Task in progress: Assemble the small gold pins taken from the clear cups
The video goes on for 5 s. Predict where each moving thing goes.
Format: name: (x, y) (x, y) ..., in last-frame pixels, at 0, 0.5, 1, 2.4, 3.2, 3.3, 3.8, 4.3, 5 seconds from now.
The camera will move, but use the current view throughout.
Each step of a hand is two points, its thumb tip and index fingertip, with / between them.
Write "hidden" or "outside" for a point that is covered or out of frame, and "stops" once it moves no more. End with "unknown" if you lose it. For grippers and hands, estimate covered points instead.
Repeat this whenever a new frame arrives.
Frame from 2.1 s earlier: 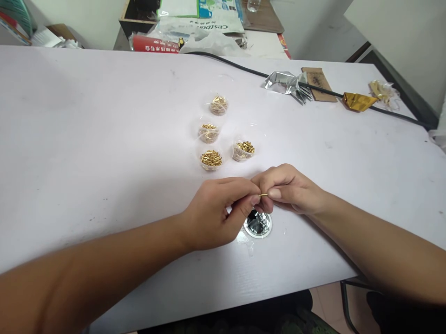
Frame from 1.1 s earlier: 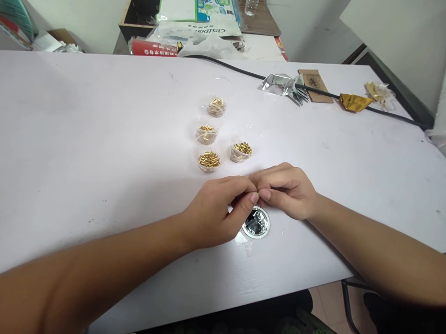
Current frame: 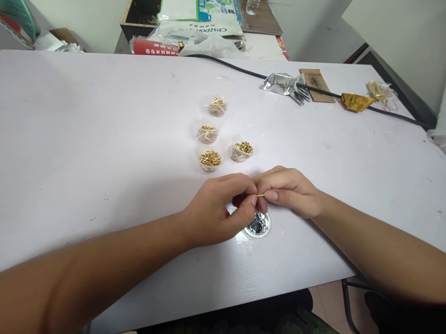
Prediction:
left hand: (253, 199)/(255, 210) (258, 201)/(259, 212) (258, 200)/(261, 213) (262, 189)/(249, 208) (200, 147)/(198, 158) (203, 150)/(207, 154) (202, 156)/(205, 162) (208, 147)/(216, 151) (267, 207)/(259, 209)
right hand: (263, 194)/(267, 213) (264, 197)/(268, 216) (263, 196)/(266, 216) (263, 193)/(260, 193) (244, 189)/(241, 191) (246, 188)/(242, 189) (248, 184)/(242, 184) (248, 185)/(243, 184) (248, 185)/(246, 187)

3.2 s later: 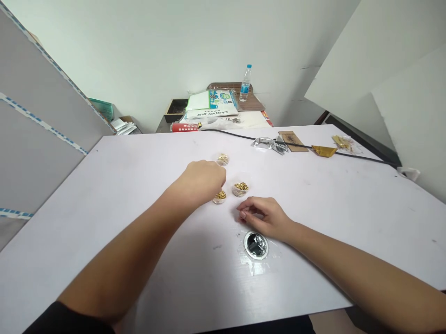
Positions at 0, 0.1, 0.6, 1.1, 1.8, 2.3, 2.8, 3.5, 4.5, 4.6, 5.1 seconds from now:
left hand: (213, 187)/(212, 193) (216, 189)/(218, 191) (214, 193)/(216, 197) (218, 187)/(224, 189) (251, 219)/(250, 223) (239, 213)/(236, 212) (239, 215)/(239, 205) (239, 214)/(236, 217) stops

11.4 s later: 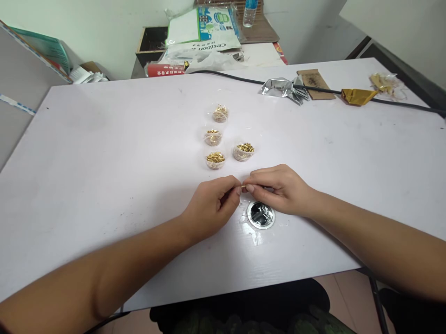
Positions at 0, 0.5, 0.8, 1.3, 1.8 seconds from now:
small gold pin barrel: (245, 186) (244, 187) (245, 185) (259, 159) (255, 112)
thin gold pin insert: (242, 186) (241, 188) (242, 185) (254, 157) (251, 110)
left hand: (237, 191)/(238, 200) (236, 192)/(237, 201) (239, 189)/(237, 199) (245, 198)/(240, 211) (247, 207)/(238, 219)
right hand: (249, 187)/(247, 198) (248, 188)/(247, 199) (250, 186)/(247, 195) (264, 162)/(252, 161) (259, 116)/(250, 118)

